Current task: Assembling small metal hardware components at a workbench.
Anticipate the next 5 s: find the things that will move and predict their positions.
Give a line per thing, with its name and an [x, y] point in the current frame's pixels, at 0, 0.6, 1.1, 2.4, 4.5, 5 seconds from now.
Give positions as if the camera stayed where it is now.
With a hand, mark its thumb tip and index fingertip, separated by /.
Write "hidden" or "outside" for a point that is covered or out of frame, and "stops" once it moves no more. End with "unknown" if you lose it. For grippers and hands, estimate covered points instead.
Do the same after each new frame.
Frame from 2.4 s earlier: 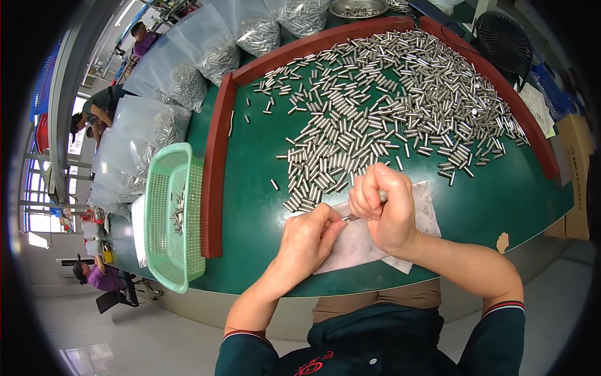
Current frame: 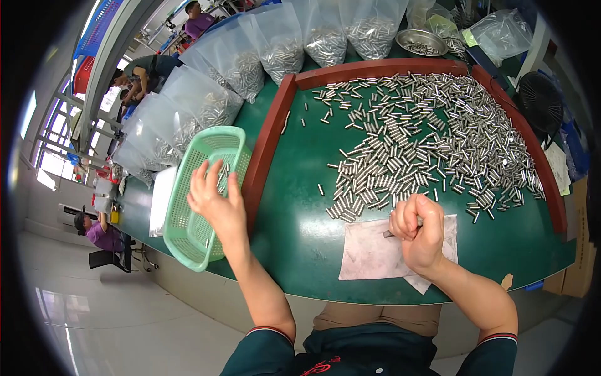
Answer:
small steel tube: [321, 190] [322, 192] [337, 196] hidden hidden hidden
small steel tube: hidden hidden hidden hidden [340, 222] [340, 209]
left hand: [231, 176]/[221, 165] [321, 197]/[317, 193] [331, 195]/[333, 196] [323, 221]/[322, 211] [333, 226]/[332, 221] [337, 209]/[332, 207]

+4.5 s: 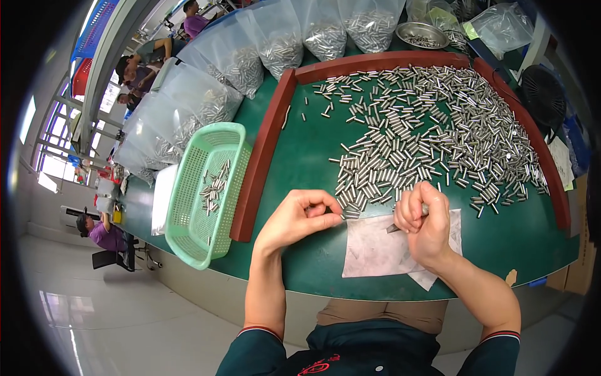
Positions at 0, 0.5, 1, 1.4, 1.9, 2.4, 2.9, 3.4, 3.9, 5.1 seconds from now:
small steel tube: [342, 217] [341, 204] [345, 194] [377, 226] [380, 230] [379, 230] [328, 182] hidden hidden hidden
small steel tube: hidden hidden hidden hidden [330, 207] [330, 207] [327, 207] [325, 206] [337, 199] [385, 230]
left hand: [335, 221]/[334, 216] [339, 204]/[333, 202] [340, 195]/[347, 195] [370, 231]/[367, 227] [373, 234]/[367, 232] [373, 234]/[367, 233] [320, 185]/[326, 184] [317, 207]/[313, 205] [338, 202]/[335, 203] [378, 236]/[370, 233]

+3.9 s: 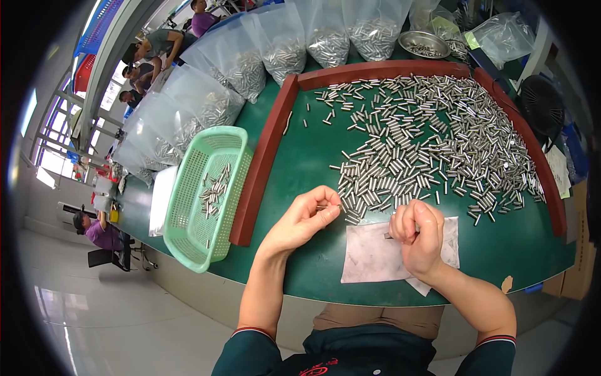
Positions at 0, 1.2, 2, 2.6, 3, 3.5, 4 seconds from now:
small steel tube: [338, 206] [384, 237] [381, 238] [356, 206] [350, 199] hidden hidden
left hand: [338, 209]/[335, 210] [376, 243]/[369, 239] [377, 243]/[367, 241] [348, 201]/[349, 210] [341, 193]/[356, 195] [209, 185]/[203, 180] [329, 203]/[331, 197]
right hand: [413, 206]/[412, 236] [425, 197]/[417, 230] [405, 213]/[405, 242] [412, 199]/[410, 231] [417, 195]/[414, 228] stops

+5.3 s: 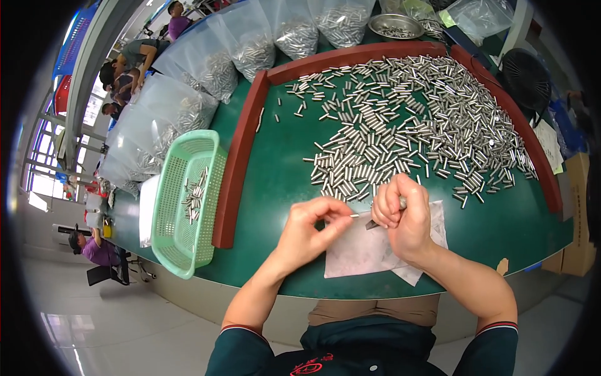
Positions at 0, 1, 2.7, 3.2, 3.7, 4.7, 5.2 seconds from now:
small steel tube: [354, 216] [365, 228] hidden hidden hidden hidden hidden
small steel tube: hidden hidden [327, 213] [336, 202] hidden hidden hidden
small steel tube: hidden hidden hidden hidden [323, 199] [323, 198] [301, 201]
left hand: [345, 220]/[345, 213] [358, 231]/[356, 228] [319, 219]/[314, 214] [329, 203]/[337, 200] [312, 197]/[313, 201] [321, 199]/[320, 204] [299, 183]/[308, 202]
right hand: [398, 176]/[397, 211] [403, 185]/[398, 219] [393, 190]/[395, 222] stops

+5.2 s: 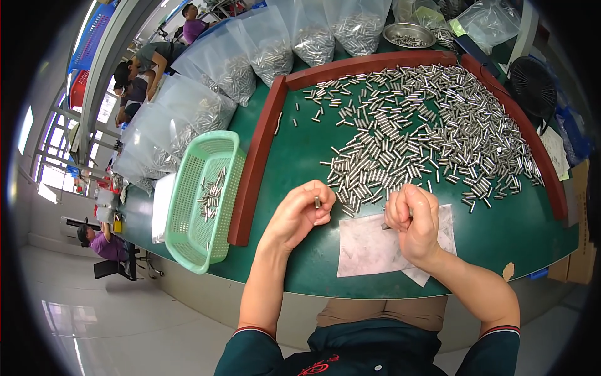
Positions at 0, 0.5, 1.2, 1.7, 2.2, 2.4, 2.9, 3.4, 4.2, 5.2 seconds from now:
metal deburring hand tool: [396, 223] [397, 223] [397, 223] [396, 222] [396, 223] [397, 222] [398, 221] [397, 219] [426, 212] [416, 220]
small steel tube: hidden [348, 215] [337, 195] [323, 191] hidden hidden hidden hidden hidden hidden
left hand: [316, 184]/[324, 202] [342, 220]/[341, 213] [335, 198]/[335, 205] [320, 186]/[327, 197] [316, 228]/[300, 216] [302, 230]/[290, 223] [304, 223]/[294, 218] [226, 183]/[217, 174] [379, 232]/[375, 230] unknown
right hand: [406, 189]/[406, 219] [406, 188]/[407, 218] [404, 188]/[407, 218] [404, 188]/[406, 218] [404, 188]/[406, 218] [405, 188]/[408, 219] [406, 184]/[409, 215] [406, 183]/[407, 214] [444, 175]/[438, 212] [428, 183]/[423, 219]

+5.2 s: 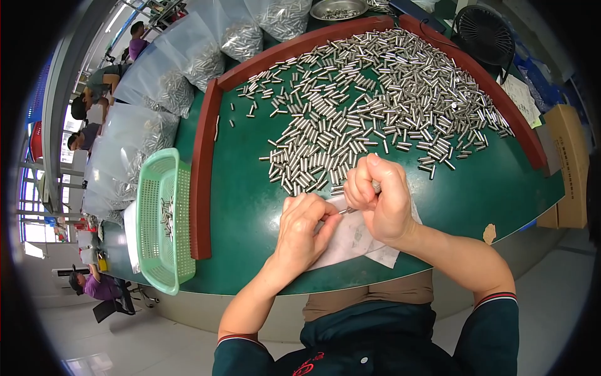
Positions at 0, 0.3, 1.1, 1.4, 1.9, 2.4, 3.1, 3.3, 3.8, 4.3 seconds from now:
small steel tube: [341, 212] [341, 212] [340, 213] [342, 212] [311, 199] [308, 198] hidden hidden hidden hidden

